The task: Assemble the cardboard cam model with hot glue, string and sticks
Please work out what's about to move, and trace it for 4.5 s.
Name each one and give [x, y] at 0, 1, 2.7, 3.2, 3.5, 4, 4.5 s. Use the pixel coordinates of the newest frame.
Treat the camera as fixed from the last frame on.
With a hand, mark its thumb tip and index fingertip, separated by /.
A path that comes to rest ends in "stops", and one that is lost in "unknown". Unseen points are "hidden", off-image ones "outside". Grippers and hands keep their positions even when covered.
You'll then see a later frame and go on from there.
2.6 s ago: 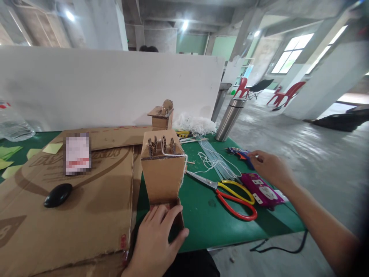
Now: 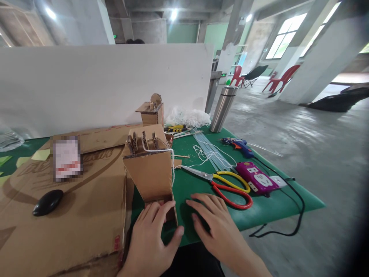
right hand: [198, 210]/[188, 203] [223, 247]/[212, 244] [224, 248]/[220, 257] unknown

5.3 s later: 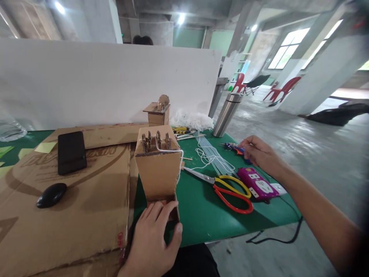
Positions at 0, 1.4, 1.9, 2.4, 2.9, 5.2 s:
right hand: [243, 143]/[241, 148] [201, 177]/[199, 177] [201, 173]/[201, 177] [234, 244]/[237, 245] [256, 261]/[254, 267] [250, 154]/[253, 154]

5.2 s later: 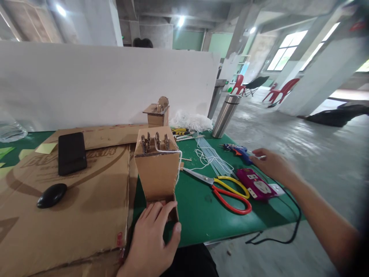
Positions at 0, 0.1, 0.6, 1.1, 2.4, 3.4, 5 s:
blue hot glue gun: [240, 152] [240, 151] [239, 150] [242, 146] [243, 140] [243, 140] [246, 137]
left hand: [174, 221]/[178, 206] [174, 220]/[178, 205] [174, 222]/[178, 206] [174, 221]/[178, 206] [174, 221]/[178, 205] [174, 222]/[178, 207] [176, 200]/[145, 182]
right hand: [248, 155]/[251, 155] [243, 151]/[245, 152] [243, 155]/[246, 155] [245, 152]/[250, 148] [248, 147]/[252, 142] stops

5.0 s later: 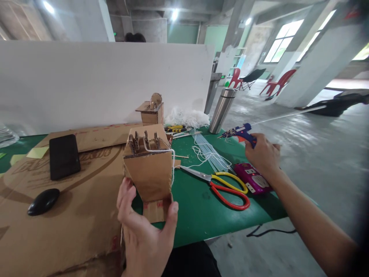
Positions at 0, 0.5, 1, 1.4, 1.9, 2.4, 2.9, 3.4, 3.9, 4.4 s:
cardboard cam box with white string: [150, 174] [149, 171] [149, 166] [163, 181] [171, 195] [168, 197] [166, 195] stops
blue hot glue gun: [242, 132] [250, 161] [268, 214] [278, 227] [246, 227] [226, 219] [209, 212] [210, 210] [208, 211] [207, 209]
left hand: [171, 201]/[136, 185] [167, 182]/[121, 165] [170, 179]/[122, 159] [159, 176]/[144, 161] [162, 186]/[165, 183] [150, 188]/[152, 186] [141, 258]/[142, 241] [144, 256]/[151, 242] stops

